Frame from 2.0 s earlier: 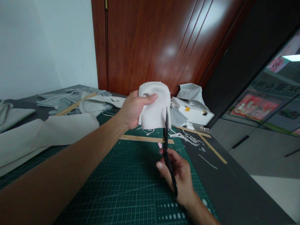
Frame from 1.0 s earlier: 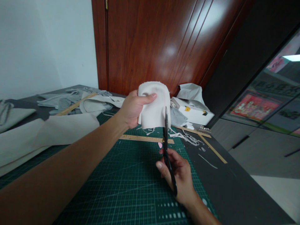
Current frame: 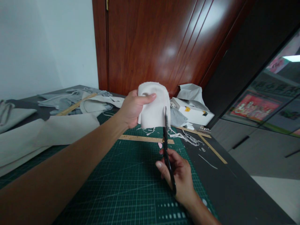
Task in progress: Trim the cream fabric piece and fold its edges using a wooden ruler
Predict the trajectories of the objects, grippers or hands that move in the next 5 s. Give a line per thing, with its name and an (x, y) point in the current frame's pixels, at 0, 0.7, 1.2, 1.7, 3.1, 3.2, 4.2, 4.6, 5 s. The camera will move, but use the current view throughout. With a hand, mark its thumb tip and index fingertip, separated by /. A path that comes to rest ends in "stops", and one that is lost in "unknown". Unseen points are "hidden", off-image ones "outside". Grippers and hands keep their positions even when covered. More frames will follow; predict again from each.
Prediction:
left hand: (161, 99)/(157, 94) (168, 103)/(161, 93) (166, 101)/(158, 93) (168, 103)/(160, 96) (170, 106)/(162, 96) stops

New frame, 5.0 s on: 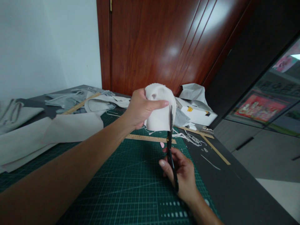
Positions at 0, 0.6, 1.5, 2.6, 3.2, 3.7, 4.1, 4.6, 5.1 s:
small cream fabric piece: (160, 111) (161, 112) (163, 113) (165, 115) stops
left hand: (172, 106)/(165, 95) (172, 105)/(166, 96) (173, 106)/(167, 97) (173, 105)/(170, 99) (173, 103)/(167, 105) (175, 101)/(171, 106) (174, 101)/(169, 107) (175, 101)/(169, 108) (175, 103)/(170, 110)

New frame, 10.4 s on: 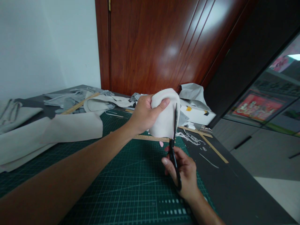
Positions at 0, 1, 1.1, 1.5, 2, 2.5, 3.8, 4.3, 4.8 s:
small cream fabric piece: (165, 114) (165, 114) (165, 114) (165, 114) (164, 114) (160, 117) (154, 117) (152, 118) (156, 121)
left hand: (173, 100)/(168, 107) (173, 100)/(169, 107) (173, 99)/(168, 107) (173, 100)/(168, 107) (173, 102)/(168, 103) (170, 104)/(168, 101) (165, 112)/(167, 106) (167, 102)/(166, 103) (170, 104)/(172, 100)
right hand: (161, 158)/(164, 152) (161, 157)/(163, 152) (161, 157)/(163, 152) (161, 158)/(163, 152) (160, 158)/(163, 152) (160, 157)/(162, 151) (158, 160)/(161, 153) (158, 162)/(161, 154) (157, 167)/(161, 154)

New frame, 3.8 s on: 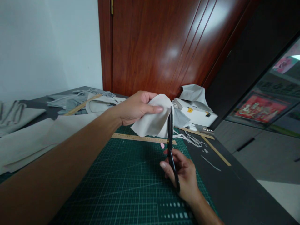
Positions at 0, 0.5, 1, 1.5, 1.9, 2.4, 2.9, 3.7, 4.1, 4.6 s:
small cream fabric piece: (155, 119) (153, 119) (157, 122) (158, 125) (161, 125) stops
left hand: (166, 114)/(168, 107) (168, 104)/(168, 105) (171, 106)/(173, 101) (173, 109)/(174, 107) (175, 108)/(170, 105) (176, 107)/(168, 113) stops
right hand: (159, 162)/(162, 154) (159, 164)/(162, 156) (158, 169)/(162, 156) (158, 168)/(162, 155) (160, 167)/(163, 154) stops

